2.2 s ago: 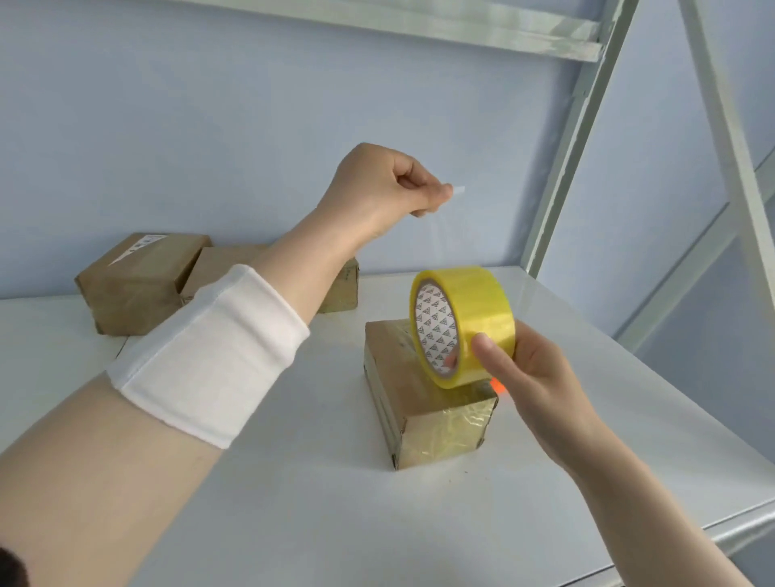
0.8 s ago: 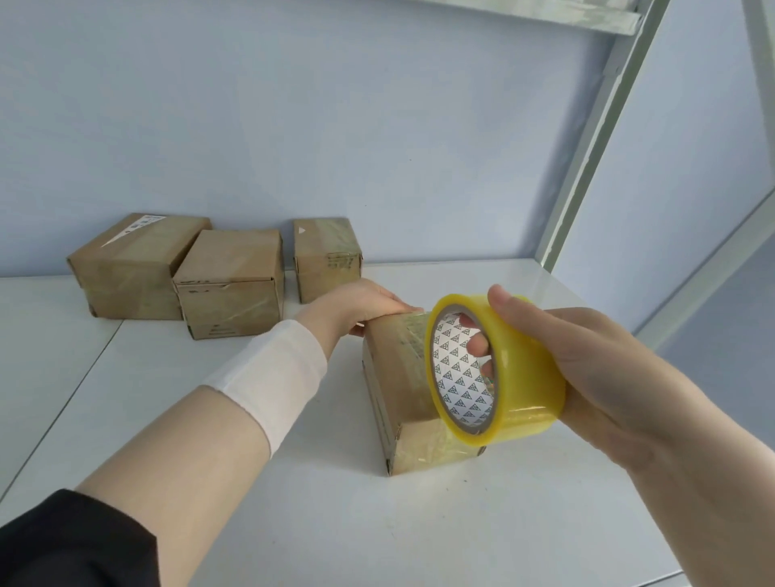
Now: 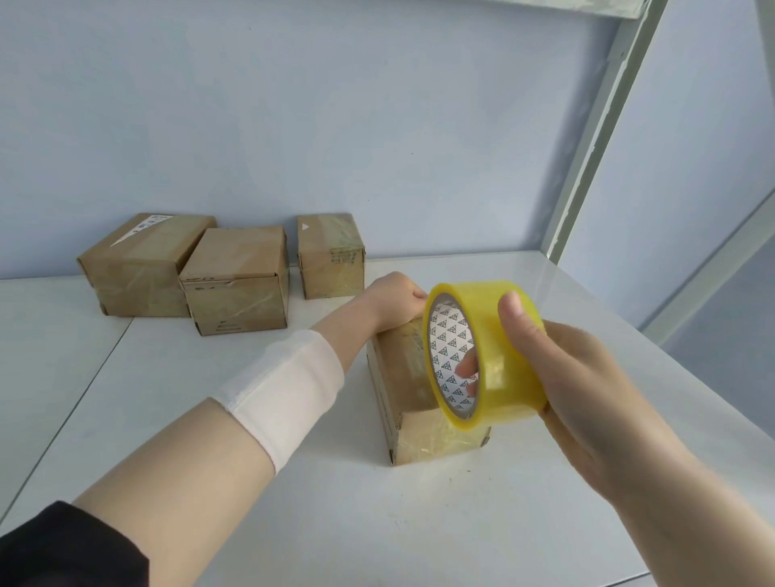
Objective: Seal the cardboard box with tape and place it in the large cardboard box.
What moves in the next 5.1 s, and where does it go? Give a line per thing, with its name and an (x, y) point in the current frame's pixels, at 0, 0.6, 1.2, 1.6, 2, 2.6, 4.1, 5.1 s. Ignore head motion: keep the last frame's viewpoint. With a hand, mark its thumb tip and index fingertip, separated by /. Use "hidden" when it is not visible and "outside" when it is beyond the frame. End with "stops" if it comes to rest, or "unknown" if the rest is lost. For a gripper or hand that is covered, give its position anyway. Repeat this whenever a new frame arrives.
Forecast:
taped brown cardboard box: (418, 393) (417, 357) (417, 349) (427, 359) (427, 359) (427, 359) (427, 359) (399, 330)
yellow tape roll: (484, 353) (464, 300) (491, 428) (489, 430) (482, 434) (483, 436) (490, 437) (449, 245)
left hand: (410, 303)/(398, 291) (387, 277)/(390, 293) (418, 272)/(402, 291) (451, 286)/(439, 258) (487, 325)/(486, 303) (456, 289)/(450, 261) (454, 323)/(465, 294) (381, 254)/(386, 260)
right hand: (503, 302)/(454, 342) (477, 305)/(442, 333) (508, 408)/(475, 432) (503, 408)/(468, 430) (486, 412)/(457, 438) (499, 423)/(455, 442) (512, 411)/(469, 424) (453, 223)/(422, 256)

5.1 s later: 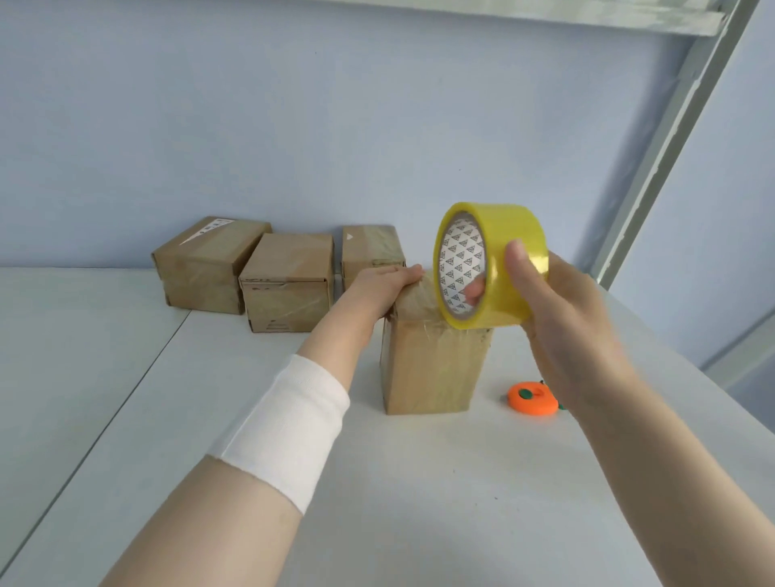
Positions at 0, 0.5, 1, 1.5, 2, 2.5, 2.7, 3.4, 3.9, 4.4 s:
taped brown cardboard box: (434, 345) (429, 344) (435, 341) (434, 351) (432, 372) (427, 376) (436, 367) (446, 372) (435, 359) (437, 353)
yellow tape roll: (490, 265) (507, 377) (487, 424) (522, 392) (473, 311) (497, 357) (504, 471) (521, 320) (493, 284) (512, 407)
left hand: (422, 268)/(426, 274) (420, 267)/(425, 278) (420, 261)/(428, 273) (436, 280)/(424, 269) (410, 297)/(412, 306) (411, 300)/(412, 309) (408, 300)/(408, 312) (438, 317)/(440, 299) (421, 281)/(428, 286) (420, 280)/(427, 287)
right hand: (496, 243)/(462, 274) (531, 404)/(487, 394) (487, 423)/(469, 424) (534, 344)/(487, 371) (458, 312)/(453, 347) (500, 362)/(485, 394) (512, 468)/(486, 498) (545, 236)/(487, 291) (511, 246)/(477, 288) (527, 431)/(501, 445)

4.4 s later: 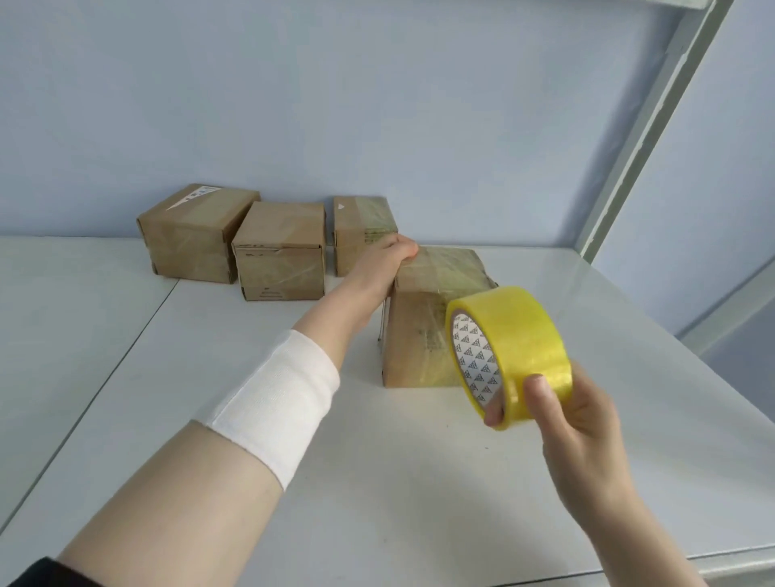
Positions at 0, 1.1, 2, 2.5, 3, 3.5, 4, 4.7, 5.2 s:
taped brown cardboard box: (432, 315) (409, 316) (410, 312) (400, 292) stops
yellow tape roll: (507, 357) (423, 229) (464, 370) (464, 366) (468, 392) (431, 378) (436, 385) (445, 381) (447, 386)
orange carrot-shaped cutter: (523, 357) (523, 357) (523, 357) (523, 357) (523, 357) (507, 355) (494, 303) (447, 305) (484, 289)
left hand: (416, 245)/(423, 251) (378, 250)/(380, 261) (381, 249)/(385, 256) (456, 281)/(439, 247) (409, 244)/(402, 250) (435, 312)/(436, 337) (429, 323)/(431, 338) (431, 324)/(433, 335) (433, 325)/(438, 334)
right hand: (523, 377)/(496, 393) (422, 210)/(408, 236) (466, 337)/(447, 367) (459, 333)/(451, 369) (461, 336)/(439, 365) (510, 351)/(504, 332) (485, 306)/(481, 289) (445, 319)/(432, 304) (478, 307)/(471, 296)

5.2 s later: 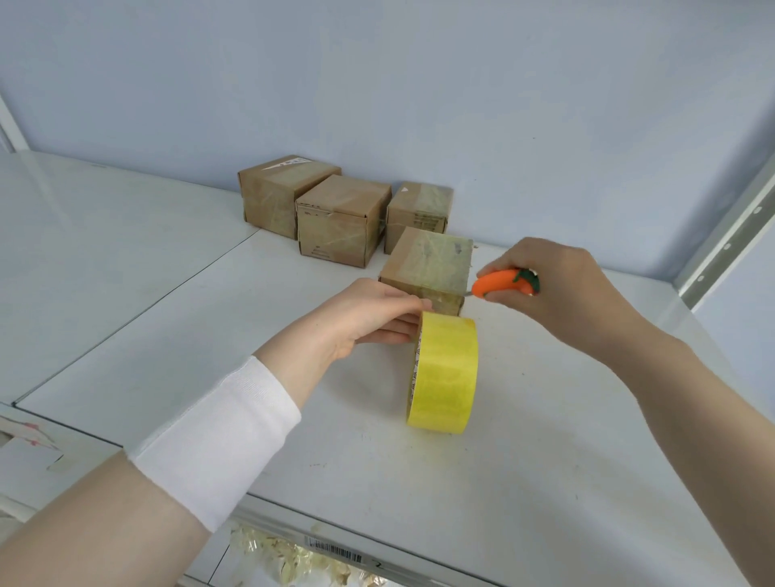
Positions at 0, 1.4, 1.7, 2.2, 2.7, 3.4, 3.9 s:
taped brown cardboard box: (429, 269) (429, 269) (429, 269) (421, 277) (461, 319) stops
yellow tape roll: (443, 372) (254, 311) (260, 310) (286, 266) stops
orange carrot-shaped cutter: (504, 283) (299, 243) (301, 253) (333, 272) stops
left hand: (433, 302)/(435, 312) (258, 246)/(254, 247) (271, 246)/(277, 220) (434, 299)/(435, 249) (470, 280)/(473, 249) (472, 272)/(474, 247) (405, 239)/(443, 255)
right hand: (482, 294)/(476, 280) (254, 237)/(261, 218) (280, 227)/(280, 238) (442, 258)/(446, 252) (472, 273)/(470, 247) (480, 276)/(481, 252) (548, 272)/(488, 286)

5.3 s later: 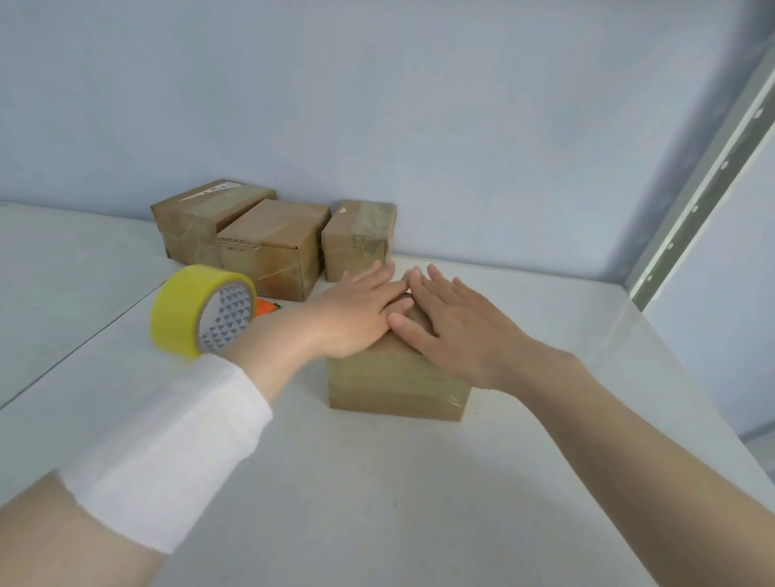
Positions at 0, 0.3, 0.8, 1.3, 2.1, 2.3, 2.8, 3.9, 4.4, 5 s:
taped brown cardboard box: (400, 361) (400, 361) (411, 393) outside hidden hidden hidden outside outside outside
left hand: (403, 295)/(411, 266) (408, 298)/(411, 270) (392, 404)/(437, 313) outside unknown
right hand: (391, 314)/(407, 266) (392, 351)/(412, 272) (420, 410)/(460, 282) outside unknown

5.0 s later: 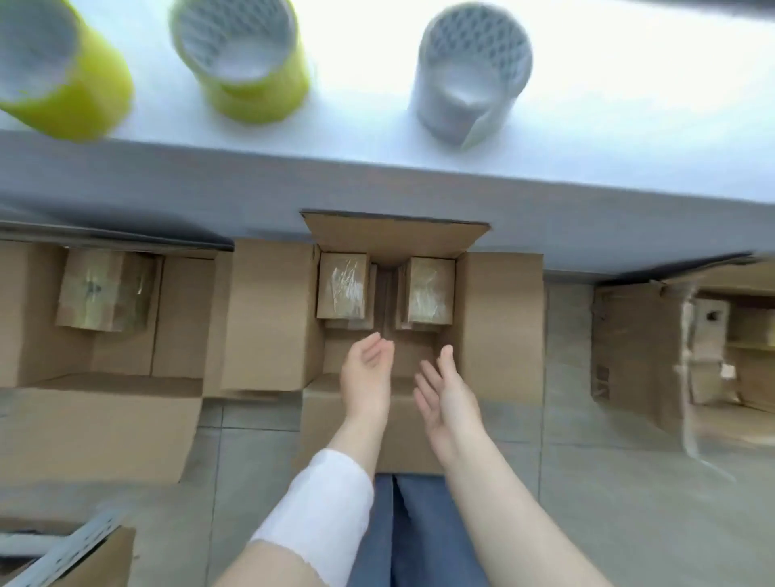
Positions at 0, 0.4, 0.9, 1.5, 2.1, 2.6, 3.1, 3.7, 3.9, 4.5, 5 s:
left hand: (389, 343)/(380, 335) outside unknown
right hand: (439, 346)/(431, 356) outside/(331, 586) unknown

